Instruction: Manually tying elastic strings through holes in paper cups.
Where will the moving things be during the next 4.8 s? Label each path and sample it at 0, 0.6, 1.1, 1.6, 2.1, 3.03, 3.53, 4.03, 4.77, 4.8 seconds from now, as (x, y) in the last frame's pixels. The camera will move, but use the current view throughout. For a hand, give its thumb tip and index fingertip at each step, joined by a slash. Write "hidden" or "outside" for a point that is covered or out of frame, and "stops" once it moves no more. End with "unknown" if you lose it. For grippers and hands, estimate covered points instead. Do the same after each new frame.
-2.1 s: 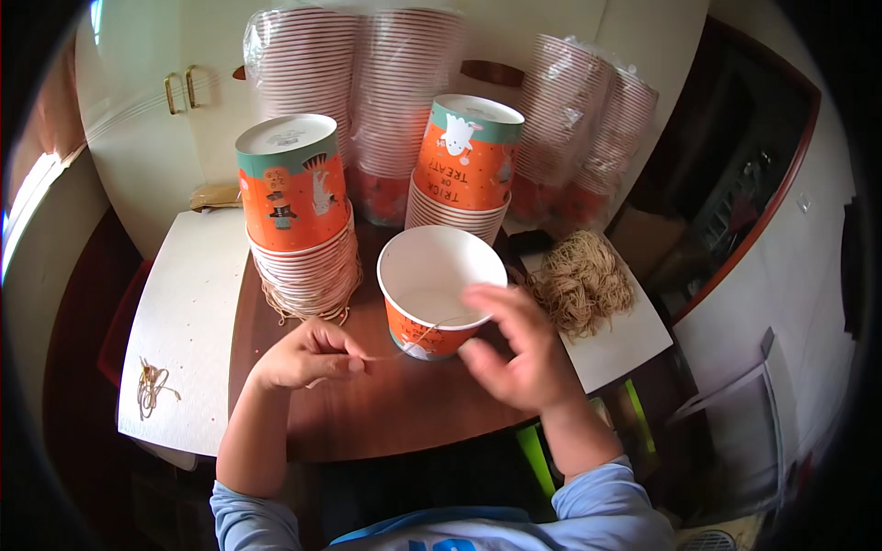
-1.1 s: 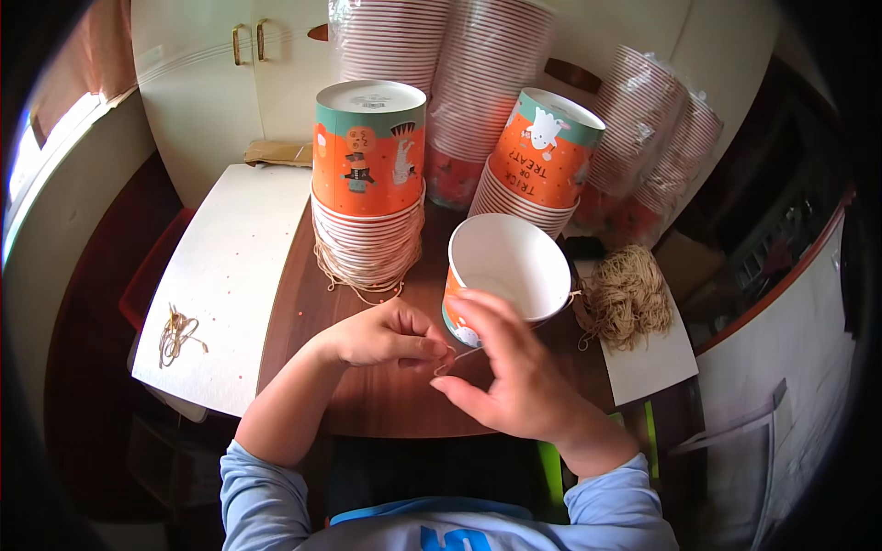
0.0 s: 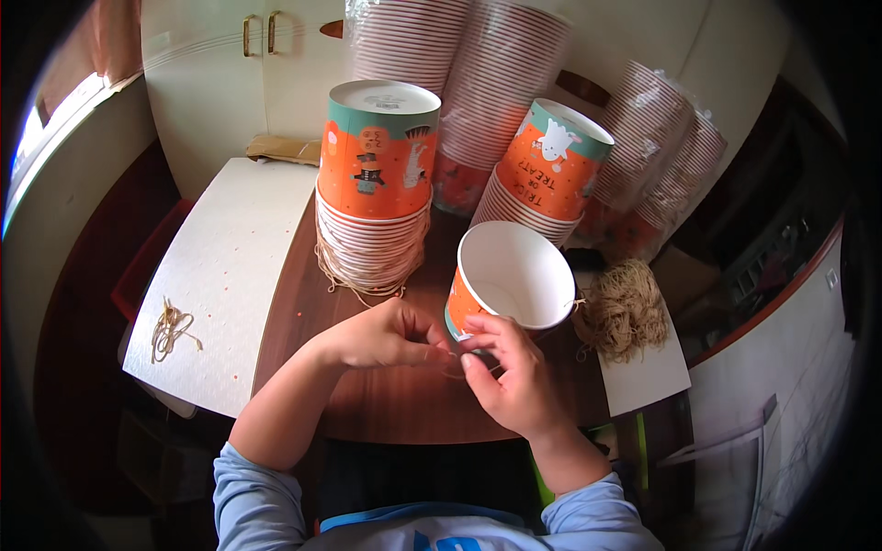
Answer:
beige elastic string: (459, 358) (452, 350) (462, 340) (536, 339) (538, 336) (539, 335) (570, 277) (575, 274) (452, 274) (451, 274)
left hand: (446, 359)/(446, 359) (445, 356)/(447, 354) (448, 349)/(449, 343) (436, 295)/(442, 286) (434, 295)/(437, 288) (446, 304)/(442, 257) (451, 302)/(451, 279) (444, 295)/(441, 275) (427, 288)/(430, 272) (427, 288)/(430, 272)
right hand: (469, 355)/(473, 322) (460, 353)/(461, 345) (472, 351)/(474, 345) (487, 244)/(490, 248) (478, 243)/(482, 248) (476, 244)/(477, 251) (473, 290)/(471, 292) (479, 274)/(479, 272) (468, 271)/(469, 273) (467, 271)/(468, 273)

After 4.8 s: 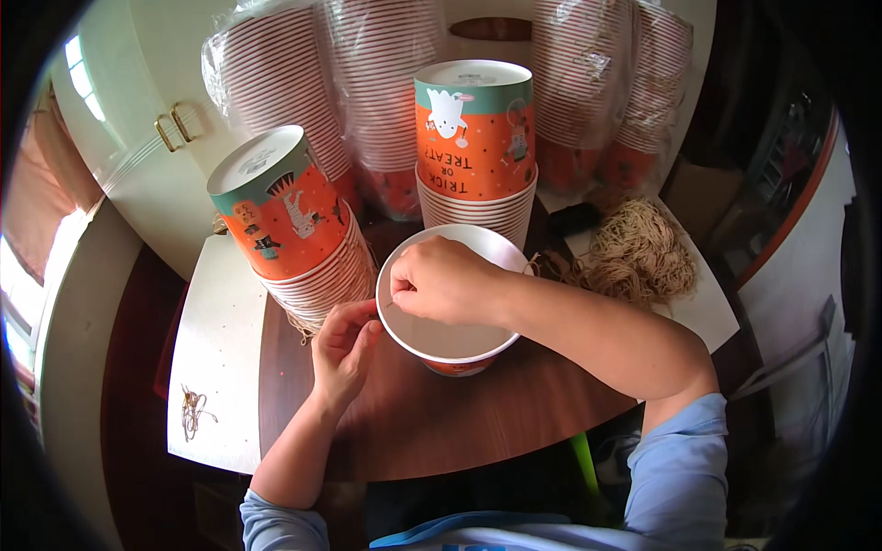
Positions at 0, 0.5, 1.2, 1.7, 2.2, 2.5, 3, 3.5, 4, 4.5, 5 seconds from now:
orange Halloween paper cup: (453, 303) (453, 302) (453, 304) (448, 309) (433, 308) (433, 308) (420, 334) (419, 337) (416, 335) (422, 328) (383, 306)
beige elastic string: (390, 304) (388, 304) (388, 305) (380, 336) (384, 357) (394, 362) (398, 370) (392, 378) (390, 389) (396, 377) (384, 363)
left hand: (376, 324)/(377, 304) (378, 322)/(379, 304) (378, 319)/(379, 302) (379, 335)/(378, 334) (367, 369)/(372, 373) (373, 361)/(380, 360) (396, 389)/(395, 381) (382, 392)/(384, 387) (383, 397)/(381, 386) (386, 392)/(378, 386) (379, 379)/(374, 372)
right hand: (405, 296)/(411, 297) (402, 298)/(405, 299) (400, 301)/(406, 303) (390, 347)/(406, 311) (422, 347)/(424, 343) (428, 368)/(409, 361) (420, 363)/(415, 355) (417, 396)/(404, 380) (419, 393)/(410, 391) (418, 401)/(408, 393) (402, 379)/(395, 367)

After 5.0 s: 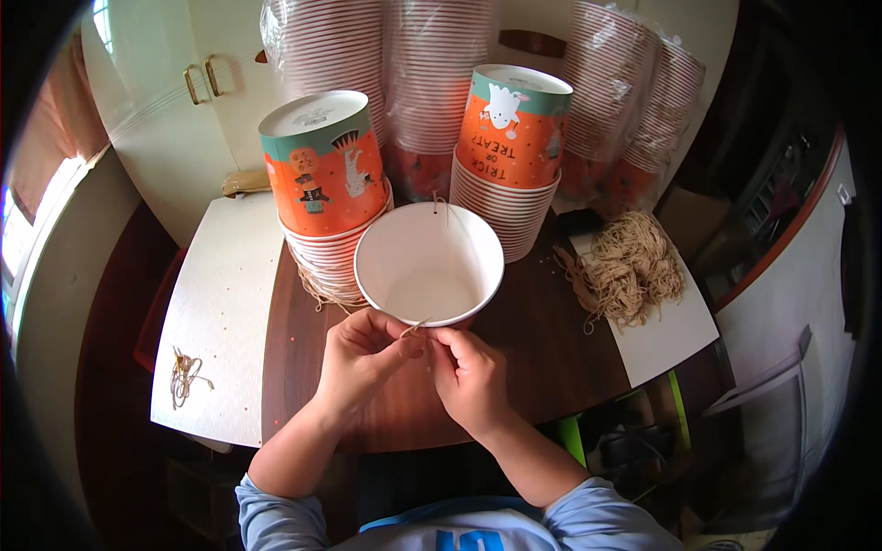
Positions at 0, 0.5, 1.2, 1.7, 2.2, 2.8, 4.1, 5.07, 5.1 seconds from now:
orange Halloween paper cup: (429, 267) (422, 263) (426, 264) (423, 265) (423, 264) (423, 265) (422, 267) (417, 287) (416, 289)
beige elastic string: (418, 325) (410, 322) (421, 317) (420, 317) (422, 316) (427, 319) (427, 322) (389, 315) (393, 315)
left hand: (413, 340)/(407, 334) (408, 337)/(401, 332) (409, 338)/(406, 331) (403, 343)/(409, 330) (411, 351)/(411, 337) (409, 343)/(408, 340) (413, 344)/(412, 345) (383, 376)/(379, 375) (378, 377)/(375, 376)

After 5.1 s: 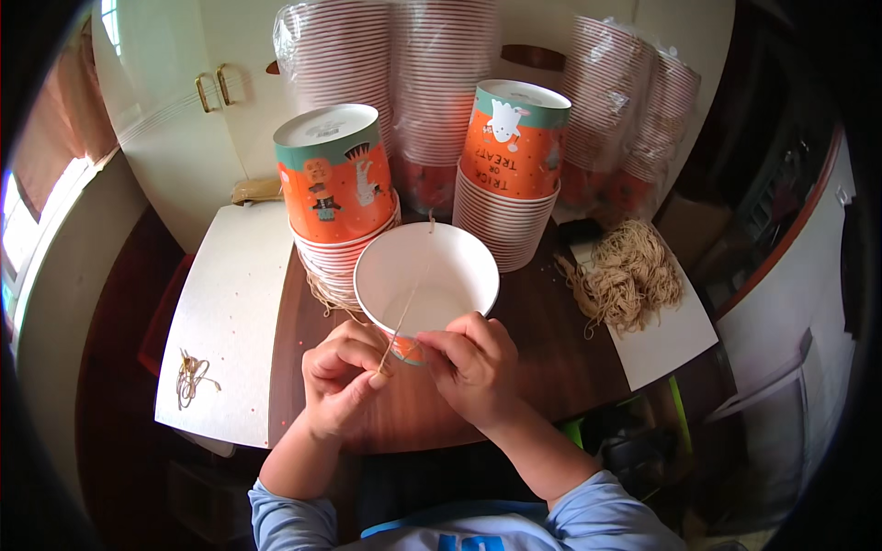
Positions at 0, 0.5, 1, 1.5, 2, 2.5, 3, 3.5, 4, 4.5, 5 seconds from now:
orange Halloween paper cup: (425, 291) (417, 291) (430, 268) (280, 103) (340, 153) (338, 170) stops
orange Halloween paper cup: (514, 141) (514, 141) (514, 141) (514, 141) (514, 141) (514, 141) (510, 143) (541, 60) (515, 307) (476, 315) (481, 314)
beige elastic string: (401, 317) (403, 300) (478, 360) hidden hidden hidden hidden hidden hidden hidden hidden
left hand: (387, 374)/(384, 373) (375, 354)/(378, 336) (331, 294)/(365, 277) (255, 218)/(200, 118) (318, 194)/(285, 164) (438, 348)/(430, 303) (447, 350)/(435, 313) (448, 351)/(436, 317) (431, 339)/(419, 304) (409, 328)/(405, 301) (415, 329)/(405, 304)
right hand: (428, 345)/(425, 338) (461, 254)/(476, 219) (526, 266)/(524, 238) (397, 153)/(399, 72) (361, 180)/(379, 145) (464, 204)/(476, 174) (531, 127)/(539, 113) (588, 48)/(596, 38) (571, 293)/(553, 291) (584, 323)/(581, 319) (590, 327)/(587, 319)

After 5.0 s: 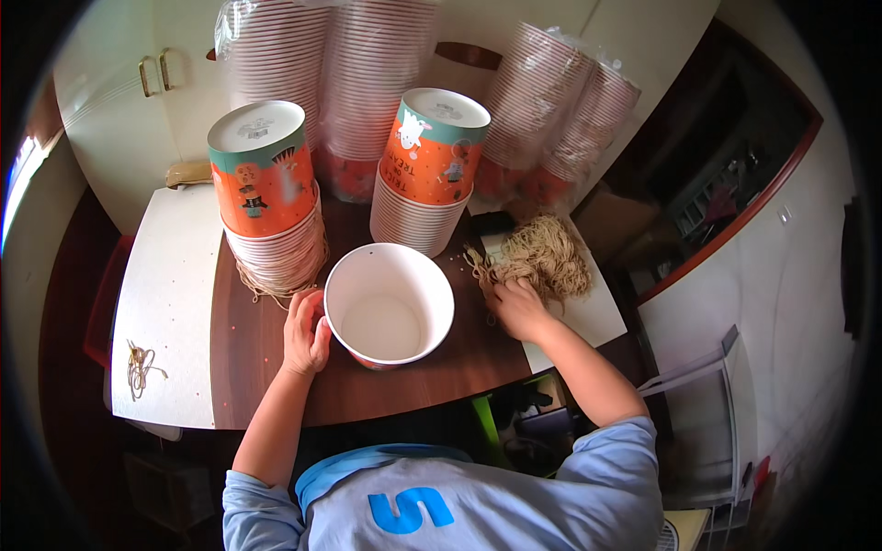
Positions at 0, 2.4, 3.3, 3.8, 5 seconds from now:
beige elastic string: hidden hidden (430, 356) (426, 363) (415, 406)
right hand: (498, 313)/(495, 305) (708, 162)/(701, 165) (448, 356)/(442, 355) (493, 320)/(481, 334) (428, 429)/(395, 383)

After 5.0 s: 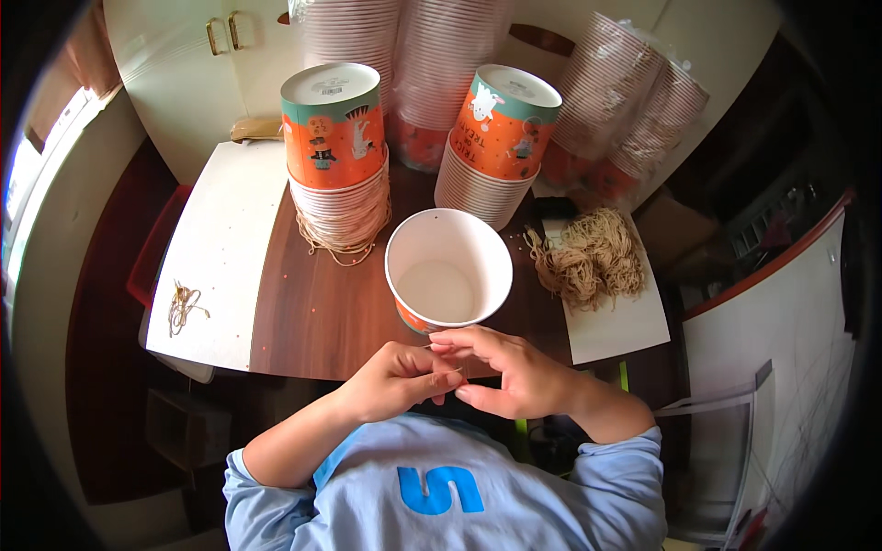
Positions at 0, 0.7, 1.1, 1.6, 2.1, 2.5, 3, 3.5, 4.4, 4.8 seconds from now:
orange Halloween paper cup: (446, 271) (446, 271) (446, 271) (444, 258) (443, 260) (447, 272) (451, 274) (452, 272) (444, 263) (455, 230)
beige elastic string: (455, 369) (446, 350) (469, 342) (474, 335) (474, 332) (464, 331) (465, 344) (466, 347) (416, 284) (472, 271)
left hand: (452, 375)/(460, 387) (436, 353)/(447, 361) (437, 305)/(442, 296) (412, 216)/(414, 200) (392, 219)/(403, 212) (386, 236)/(400, 219) (392, 240)/(401, 232) (391, 239)/(401, 231) (375, 236)/(381, 239) (390, 253)/(398, 257)
right hand: (463, 394)/(440, 342) (458, 357)/(452, 347) (465, 295)/(465, 289) (472, 217)/(476, 213) (437, 224)/(438, 221) (453, 233)/(456, 228) (421, 238)/(423, 241) (421, 234)/(425, 240) (434, 350)/(440, 330) (409, 313)/(405, 305)

